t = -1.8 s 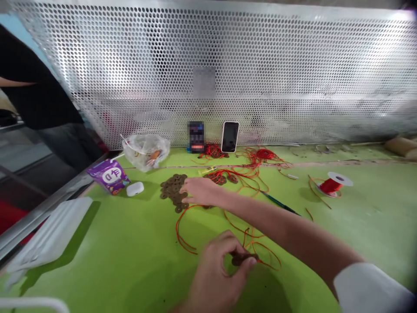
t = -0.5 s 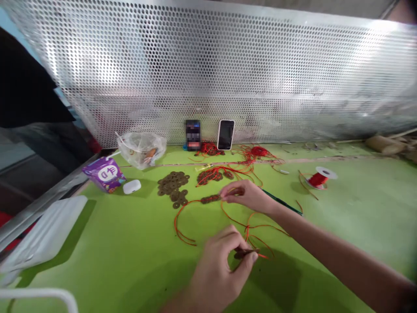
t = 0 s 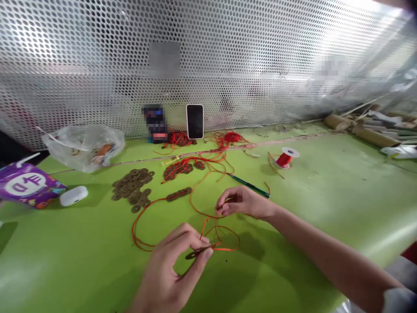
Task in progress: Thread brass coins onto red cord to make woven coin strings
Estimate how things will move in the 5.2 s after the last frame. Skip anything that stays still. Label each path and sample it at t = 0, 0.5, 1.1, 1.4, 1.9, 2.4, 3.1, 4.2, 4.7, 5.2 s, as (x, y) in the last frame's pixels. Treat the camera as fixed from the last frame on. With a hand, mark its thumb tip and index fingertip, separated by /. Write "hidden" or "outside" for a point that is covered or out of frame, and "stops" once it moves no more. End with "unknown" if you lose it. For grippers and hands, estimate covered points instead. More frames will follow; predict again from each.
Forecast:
woven coin string on red cord: (197, 253) (206, 264) (210, 263) (210, 262) (210, 264) (210, 265) (207, 261) (185, 223) (181, 221) (181, 218)
brass coin: (220, 210) (221, 221) (219, 231) (219, 232) (220, 232) (219, 232) (219, 228) (278, 173) (238, 191) (210, 202)
left hand: (203, 248)/(203, 264) (209, 257)/(210, 272) (212, 260)/(212, 273) (212, 257)/(213, 271) (211, 257)/(213, 272) (211, 260)/(213, 273) (211, 258)/(212, 272) (198, 221)/(194, 228) (197, 220)/(194, 223) (192, 215)/(191, 219)
right hand: (222, 211)/(219, 208) (221, 234)/(215, 215) (220, 247)/(211, 227) (219, 247)/(212, 229) (220, 250)/(212, 230) (220, 246)/(213, 227) (220, 244)/(214, 224) (282, 173)/(275, 164) (318, 113)/(327, 92) unknown

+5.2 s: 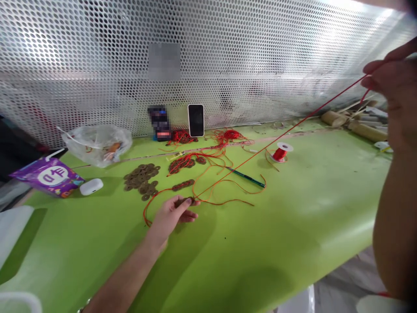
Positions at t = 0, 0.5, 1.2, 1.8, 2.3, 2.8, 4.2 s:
brass coin: (210, 187) (192, 197) (196, 201) (199, 201) stops

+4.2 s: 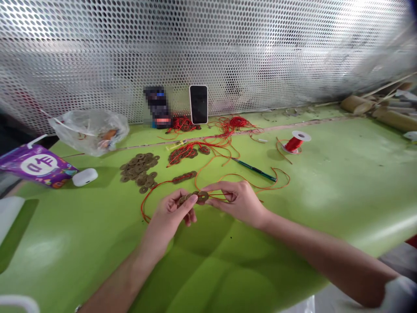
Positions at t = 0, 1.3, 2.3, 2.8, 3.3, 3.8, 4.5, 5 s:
woven coin string on red cord: (190, 199) (194, 200) (192, 202) (191, 200) (189, 199) (176, 187) (188, 196) (186, 196)
brass coin: (203, 197) (205, 199) (203, 200) (202, 197) (200, 196) (184, 184) (197, 194) (195, 193)
left hand: (201, 197)/(197, 205) (202, 199)/(196, 208) (201, 203)/(195, 209) (200, 200)/(195, 206) (198, 197)/(195, 203) (184, 188)/(180, 199) (195, 197)/(190, 207) (194, 195)/(192, 203)
right hand: (206, 201)/(202, 192) (204, 205)/(207, 194) (203, 208)/(205, 194) (206, 200)/(204, 193) (212, 194)/(210, 191) (260, 193)/(249, 186) (251, 161)/(249, 161) (251, 170)/(249, 168)

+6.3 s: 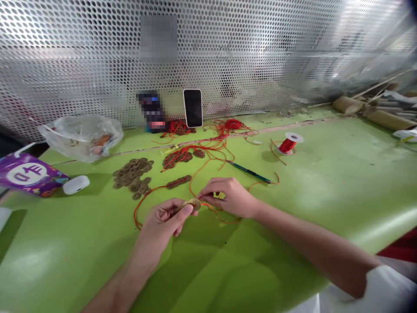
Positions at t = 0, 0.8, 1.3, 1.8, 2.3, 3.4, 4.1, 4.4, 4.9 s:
right hand: (201, 199)/(198, 202) (201, 198)/(199, 203) (202, 199)/(198, 204) (203, 200)/(198, 204) (204, 204)/(190, 207) (287, 122)/(282, 128) (321, 116)/(312, 128) (274, 147)/(290, 123) (210, 206)/(201, 207)

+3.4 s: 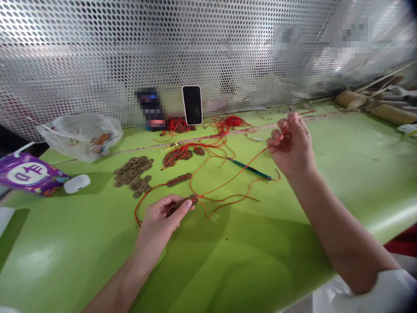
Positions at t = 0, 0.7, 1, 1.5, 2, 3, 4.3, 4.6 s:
woven coin string on red cord: (184, 203) (183, 204) (185, 205) (188, 208) (187, 207) (198, 196) (194, 210) (188, 218)
left hand: (193, 201)/(190, 208) (193, 200)/(188, 210) (194, 202)/(189, 212) (197, 205)/(191, 217) (195, 205)/(188, 217) (194, 207)/(191, 191) (202, 212)/(201, 203) (206, 215)/(206, 219)
right hand: (288, 117)/(283, 123) (324, 111)/(313, 123) (275, 143)/(292, 118) (211, 204)/(201, 205) (204, 213)/(201, 204) (209, 200)/(209, 189) (207, 215)/(203, 203) (206, 223)/(200, 215)

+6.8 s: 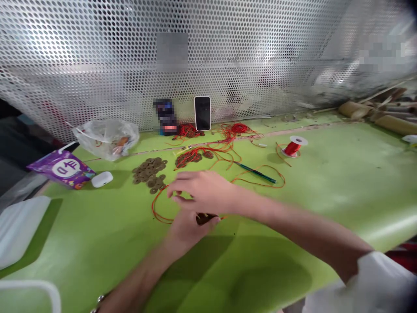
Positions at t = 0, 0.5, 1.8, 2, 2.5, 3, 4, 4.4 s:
woven coin string on red cord: (205, 218) (207, 222) (194, 207) (194, 206) (202, 198) (205, 201) stops
left hand: (218, 217)/(215, 220) (218, 223)/(218, 226) (205, 205)/(205, 212) (203, 206)/(202, 203) (199, 203)/(203, 193) (201, 206)/(205, 197) (204, 206)/(206, 198) (206, 207)/(206, 198)
right hand: (177, 196)/(172, 198) (151, 187)/(151, 184) (213, 210)/(210, 211) (214, 207)/(210, 208) (214, 197)/(216, 199) (218, 199)/(221, 200) (221, 202)/(223, 204) (220, 203)/(222, 203)

